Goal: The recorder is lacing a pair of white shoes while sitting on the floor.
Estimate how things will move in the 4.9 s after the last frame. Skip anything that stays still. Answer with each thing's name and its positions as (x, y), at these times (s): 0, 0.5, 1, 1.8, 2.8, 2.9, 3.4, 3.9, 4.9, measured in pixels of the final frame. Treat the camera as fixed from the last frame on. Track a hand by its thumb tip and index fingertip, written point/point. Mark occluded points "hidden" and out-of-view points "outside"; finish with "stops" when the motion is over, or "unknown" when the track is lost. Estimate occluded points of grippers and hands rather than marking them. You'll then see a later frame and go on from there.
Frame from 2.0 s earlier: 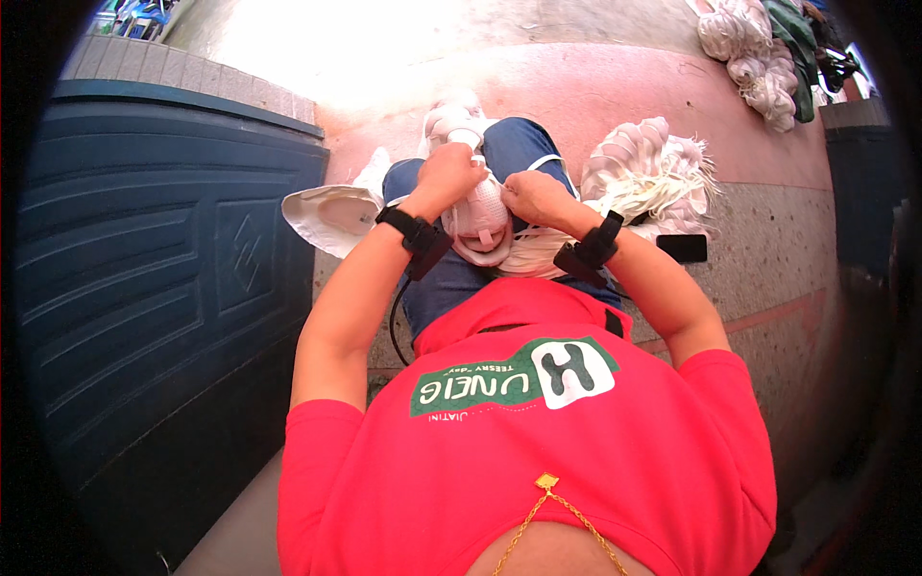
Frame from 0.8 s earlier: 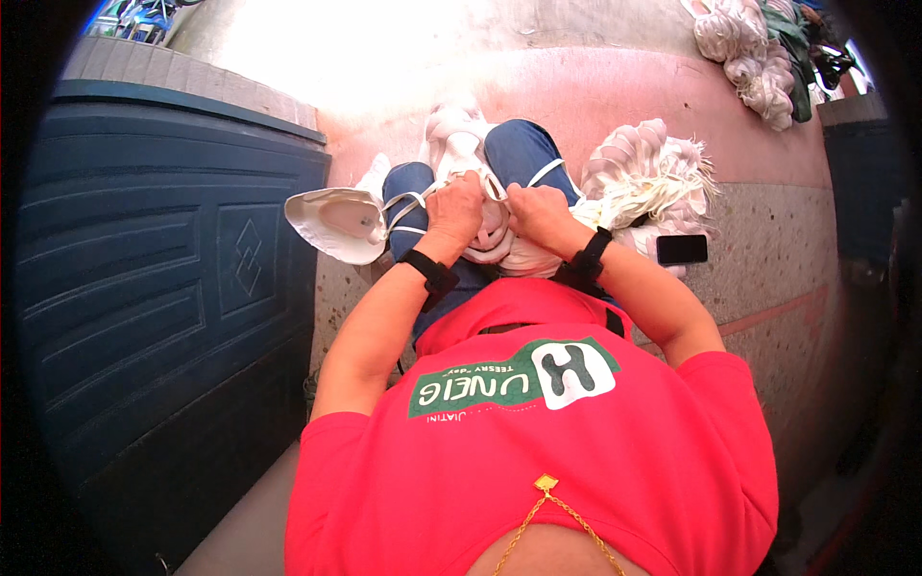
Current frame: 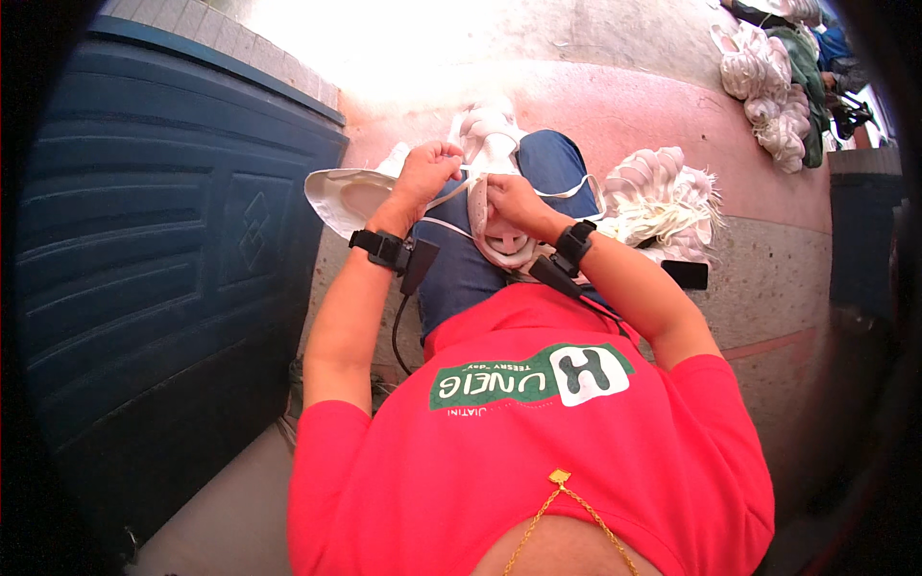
white and pink shoe: (491, 199) (500, 205) stops
white flat shoelace: (483, 173) (561, 148) (605, 110) (507, 180) (499, 179) (498, 180) (507, 177) stops
left hand: (460, 160)/(463, 154) (470, 168)/(475, 158) (459, 96)/(468, 112) (472, 174)/(467, 156) (468, 192)/(465, 194) (469, 192)/(465, 196) (486, 192)/(482, 192) (484, 197)/(480, 196) (483, 201)/(476, 198)
right hand: (489, 187)/(479, 180) (845, 95)/(851, 124) unknown

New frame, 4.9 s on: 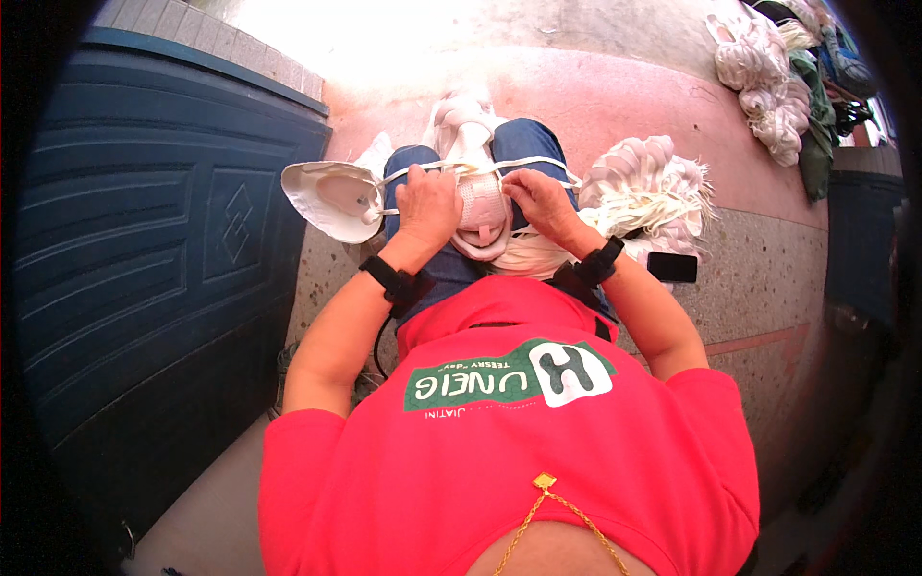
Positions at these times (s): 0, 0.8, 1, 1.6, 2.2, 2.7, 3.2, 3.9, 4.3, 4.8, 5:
white flat shoelace: (483, 168) (528, 162) (576, 162) (511, 174) (507, 190) (512, 196) (527, 174) (499, 187) (480, 178) (469, 172) (463, 168)
left hand: (457, 192)/(449, 190) (510, 161)/(502, 155) (495, 163)/(489, 155) (491, 172)/(492, 169) (498, 163)/(488, 158) (493, 171)/(492, 163) (493, 175)/(485, 171) (465, 169)/(463, 167) (445, 208)/(441, 206) (427, 192)/(425, 191) (417, 184)/(417, 184)
right hand: (508, 190)/(508, 184) (663, 112)/(660, 100) unknown

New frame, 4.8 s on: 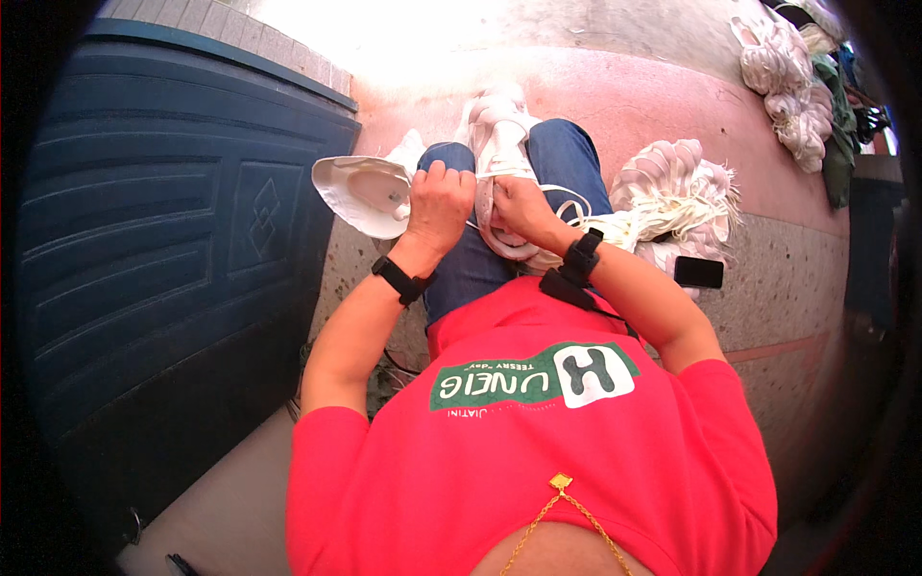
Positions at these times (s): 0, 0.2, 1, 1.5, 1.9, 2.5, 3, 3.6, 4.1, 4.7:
white and pink shoe: (500, 187) (499, 195) (509, 195) (509, 195) (509, 195) (517, 200) (517, 205) (512, 199) (509, 198) (513, 191)
white flat shoelace: (504, 170) (498, 166) (588, 170) (493, 182) (502, 176) (512, 178) (513, 182) (511, 179) (507, 176) (517, 176)
left hand: (462, 189)/(460, 188) (453, 180)/(453, 180) (503, 162)/(497, 163) (253, 52)/(269, 50) (425, 152)/(430, 160) (499, 199)/(496, 196) (505, 191)/(500, 194) (503, 196)/(501, 191) (498, 188)/(494, 187) (499, 179)/(499, 176)
right hand: (495, 191)/(495, 193) (496, 186)/(499, 187) (885, 191)/(879, 221) (616, 143)/(604, 141) (534, 192)/(538, 190) (525, 191)/(524, 194) (524, 178)/(519, 170) (518, 187)/(513, 175) (515, 188)/(516, 171) (532, 147)/(525, 147)

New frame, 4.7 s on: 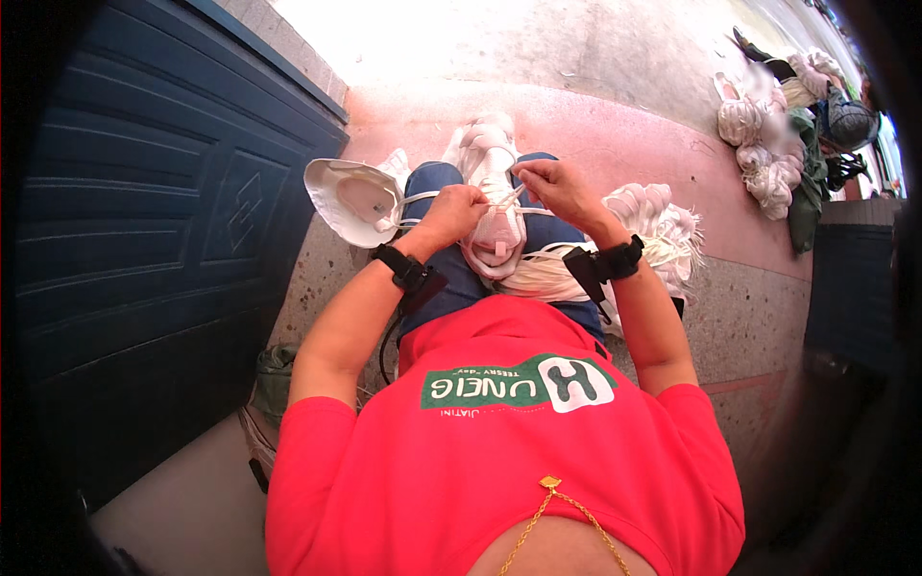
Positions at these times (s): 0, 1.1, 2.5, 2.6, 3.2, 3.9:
left hand: (483, 204)/(482, 201) (501, 203)/(495, 206) (257, 153)/(265, 150) (261, 152)/(271, 149) (474, 202)/(471, 200) (499, 198)/(497, 198)
right hand: (520, 175)/(512, 175) (490, 180)/(483, 175) (719, 235)/(721, 242) (711, 230)/(713, 239) (520, 205)/(514, 188) (518, 189)/(512, 180)

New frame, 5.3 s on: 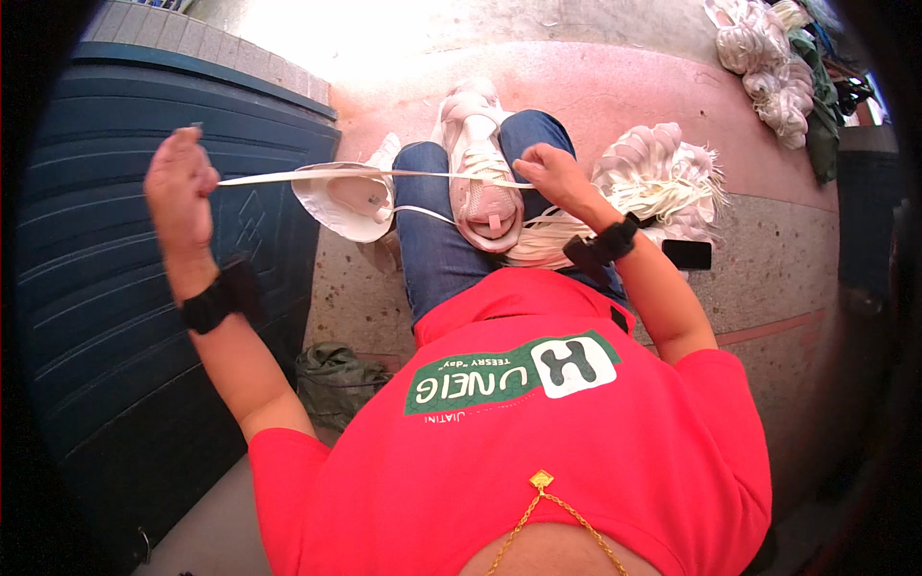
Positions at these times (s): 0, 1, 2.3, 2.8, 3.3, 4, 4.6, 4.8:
white flat shoelace: (454, 176) (493, 171) (483, 178) (480, 178) (489, 173) (496, 175) (487, 160) (490, 168)
left hand: (187, 135)/(199, 130) (476, 187)/(467, 177) (445, 192)/(448, 200) (450, 189)/(445, 192) (467, 190)/(461, 189) (477, 170)/(475, 160) (488, 124)/(475, 109) (502, 126)/(490, 114)
right hand: (523, 161)/(527, 155) (506, 175)/(513, 163) (527, 177)/(533, 183) (523, 184)/(524, 185) (519, 182)/(530, 183) (521, 189)/(518, 181) (515, 189)/(516, 185) (511, 151)/(506, 150)

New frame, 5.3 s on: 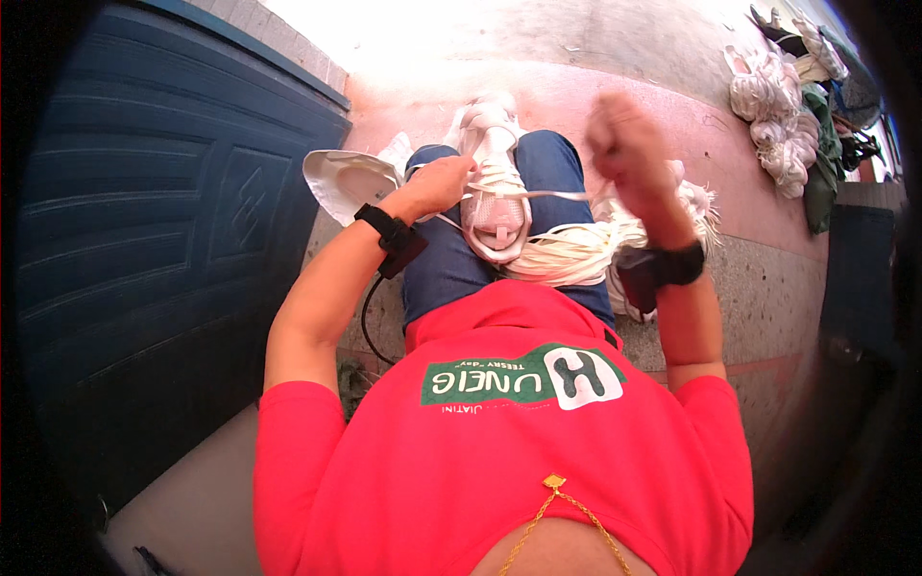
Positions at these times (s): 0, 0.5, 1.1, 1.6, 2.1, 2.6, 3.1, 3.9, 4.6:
white flat shoelace: (504, 192) (484, 181) (532, 168) (499, 181) (499, 193) (494, 192) (501, 190) (508, 187) (499, 185)
left hand: (468, 179)/(471, 173) (462, 196)/(457, 195) (496, 167)/(494, 157) (353, 86)/(356, 90) (459, 196)/(460, 210) (454, 203)/(451, 205) (472, 205)/(465, 207) (503, 221)/(496, 213) (505, 128)/(504, 131)
right hand: (611, 101)/(592, 111) (480, 206)/(472, 212) (768, 95)/(763, 123) (688, 81)/(682, 104) (545, 212)/(546, 213) (530, 210)/(531, 210) (535, 209)/(537, 210) (535, 212)/(534, 209) (530, 123)/(534, 111)

